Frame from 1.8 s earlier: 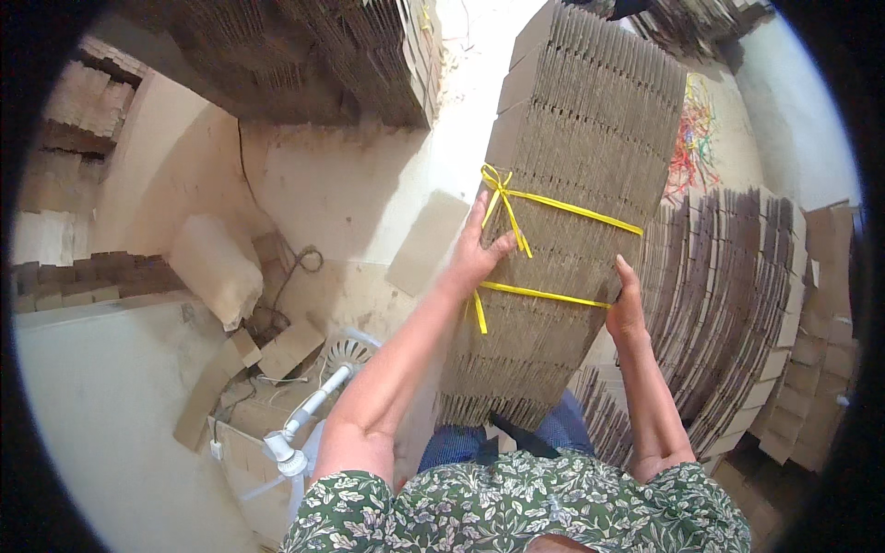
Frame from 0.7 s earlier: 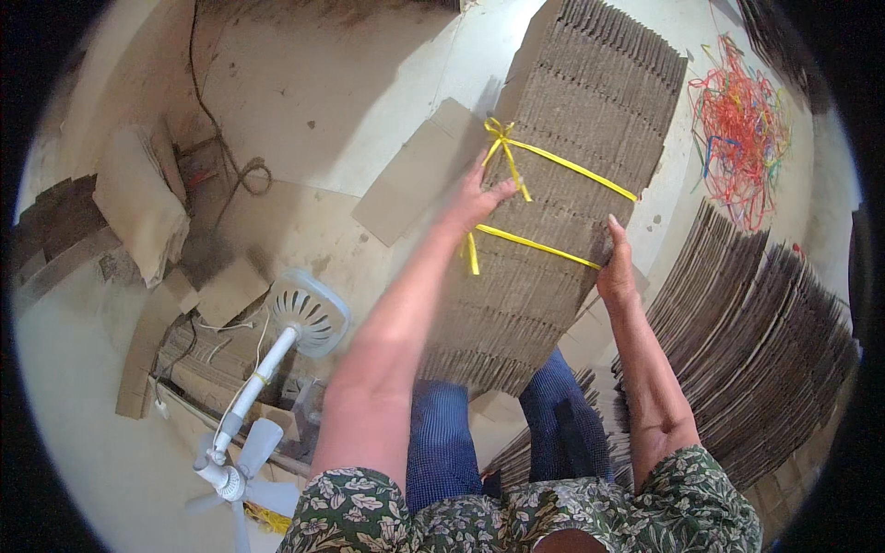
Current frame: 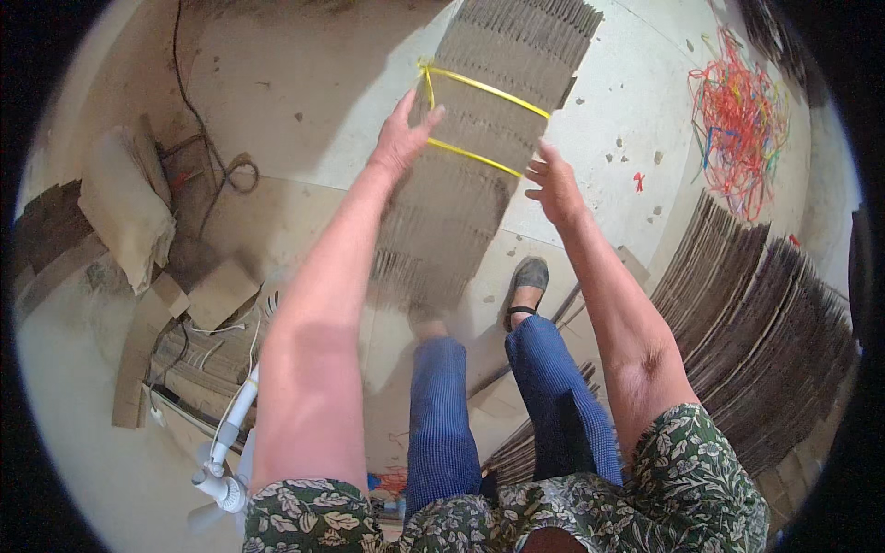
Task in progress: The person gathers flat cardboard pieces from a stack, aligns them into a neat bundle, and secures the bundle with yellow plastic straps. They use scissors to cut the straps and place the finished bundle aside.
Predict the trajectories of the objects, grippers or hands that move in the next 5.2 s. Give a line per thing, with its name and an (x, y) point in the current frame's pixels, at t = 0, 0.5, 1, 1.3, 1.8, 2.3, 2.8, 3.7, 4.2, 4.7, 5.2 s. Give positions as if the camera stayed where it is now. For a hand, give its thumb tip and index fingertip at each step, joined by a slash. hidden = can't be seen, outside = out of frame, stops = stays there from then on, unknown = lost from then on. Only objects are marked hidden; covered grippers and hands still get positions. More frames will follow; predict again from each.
cardboard bundle tied with yellow straps: (477, 138) (449, 132) stops
tangled pile of yellow straps: (277, 527) (277, 527) (277, 527) (277, 527) (277, 527) (277, 527) (277, 527) (277, 527) (288, 542) (283, 552) (286, 527)
yellow plastic strap: hidden hidden hidden hidden hidden hidden hidden hidden hidden (274, 542) outside
left hand: (441, 112)/(411, 92) (498, 371)/(495, 358) (481, 432)/(468, 412) (486, 450)/(483, 443) (482, 493)/(479, 484) (438, 520)/(438, 510) (448, 521)/(450, 513) (297, 538)/(288, 538) (288, 521)/(284, 517) (320, 542)/(317, 536) (304, 516)/(294, 513)
right hand: (539, 144)/(530, 152) (555, 323)/(551, 316) (555, 354)/(554, 334) (522, 412)/(519, 378) outside/(375, 546) (323, 550)/(326, 533) outside/(323, 541) outside/(300, 545) (298, 550)/(302, 543) (274, 543)/(278, 544) outside/(241, 552)

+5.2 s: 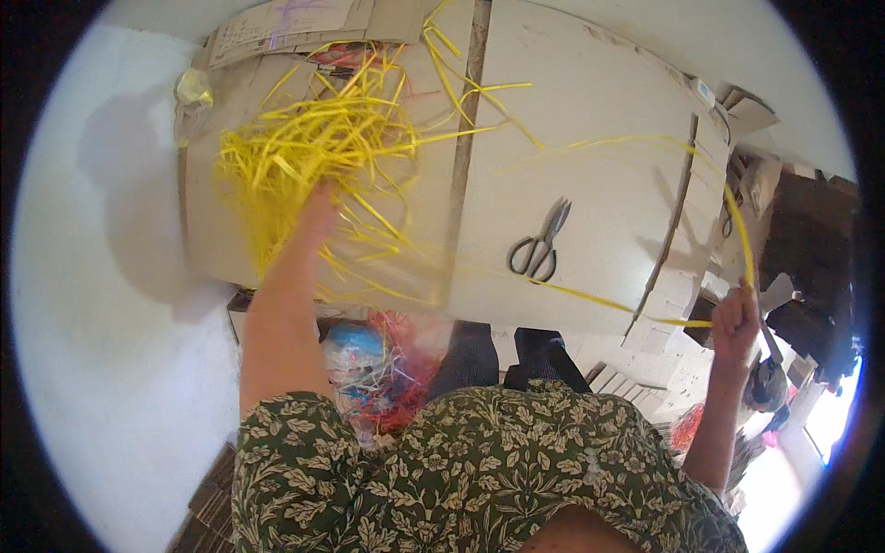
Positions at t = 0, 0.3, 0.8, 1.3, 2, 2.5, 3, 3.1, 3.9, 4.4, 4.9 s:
black scissors: (541, 245) (541, 245) (541, 245) (541, 245) (541, 245) (541, 245) (541, 245) (541, 245) (544, 244) (451, 217) (397, 216)
yellow plastic strap: (744, 276) (708, 308) (664, 318) (524, 297) (561, 243) (574, 278) (547, 334) (549, 342) (622, 341) (600, 326) (576, 317)
yellow plastic strap: hidden hidden (393, 212) (443, 194) (519, 234) (559, 242) (553, 298) (534, 309) (603, 320) (590, 310) (565, 299)
left hand: (339, 205)/(326, 177) (371, 188)/(366, 171) (386, 186)/(384, 185) (509, 184)/(513, 197) (512, 248)/(514, 249) (397, 198)/(395, 192) (301, 133)/(298, 130) (284, 138)/(280, 133) (535, 260)/(528, 239) (449, 243)/(431, 219) (493, 234)/(488, 226)
right hand: (750, 289)/(738, 276) (710, 321)/(703, 317) (656, 322)/(648, 314) (528, 324)/(517, 313) (573, 228)/(554, 223) (667, 253)/(665, 270) (730, 425)/(727, 425) (734, 454)/(730, 454) (687, 363)/(682, 369) (646, 326)/(640, 336) (610, 293)/(602, 303)

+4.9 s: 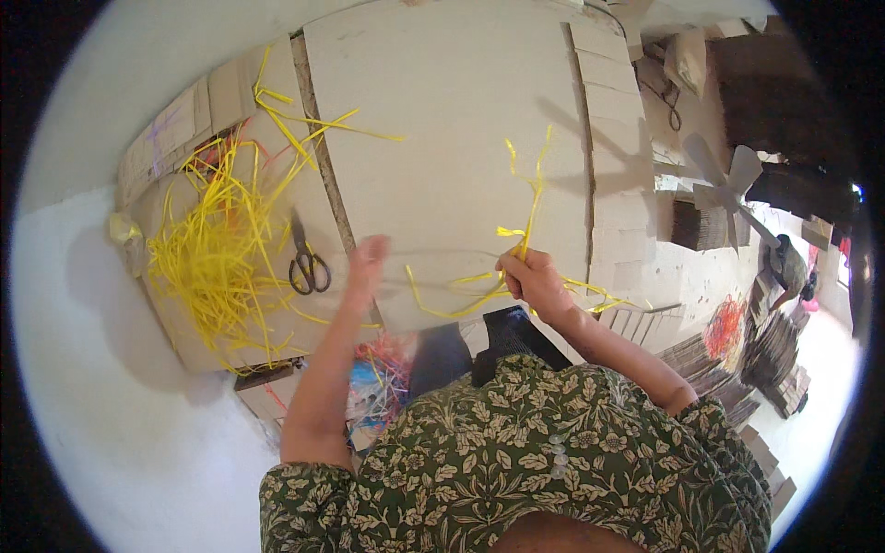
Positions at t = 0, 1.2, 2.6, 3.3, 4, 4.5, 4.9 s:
yellow plastic strap: (494, 293) (505, 237) (530, 201) (530, 201) (530, 201) (530, 201) hidden
yellow plastic strap: (484, 276) (498, 197) (470, 139) (470, 139) (470, 139) (470, 139) hidden
left hand: (387, 246)/(384, 239) (342, 304)/(339, 303) (318, 296)/(303, 272) (381, 225)/(376, 226) (518, 267)/(514, 264) (577, 268)/(570, 265) (588, 274)/(579, 267)
right hand: (503, 260)/(500, 272) (623, 135)/(616, 143) (569, 261)/(570, 260) (504, 393)/(502, 391) (555, 408)/(552, 406) (671, 364)/(668, 359) (673, 360)/(669, 355)

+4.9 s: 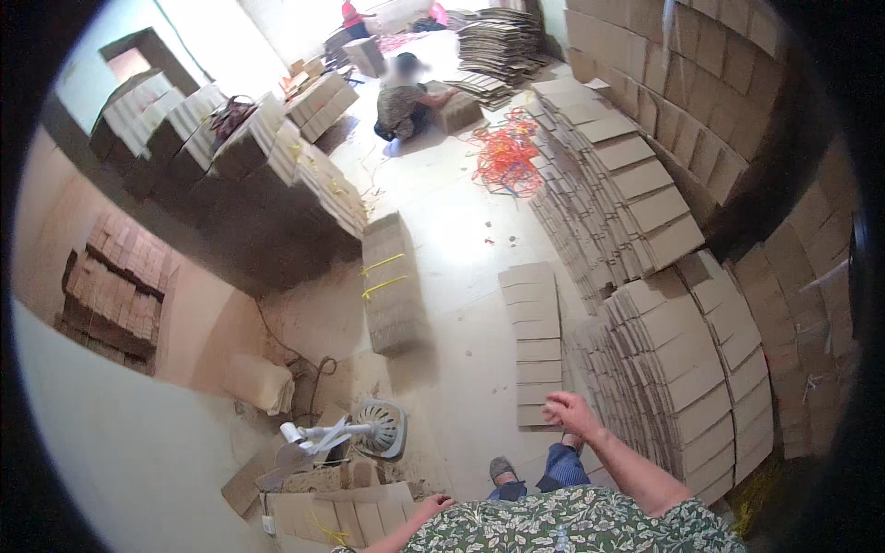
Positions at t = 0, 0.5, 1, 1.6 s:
left hand: (454, 499)/(451, 498) (510, 458)/(507, 457) (495, 421)/(490, 420) (497, 412)/(491, 410)
right hand: (550, 406)/(546, 399) (593, 388)/(588, 389) (577, 381)/(574, 384) (570, 378)/(571, 380)

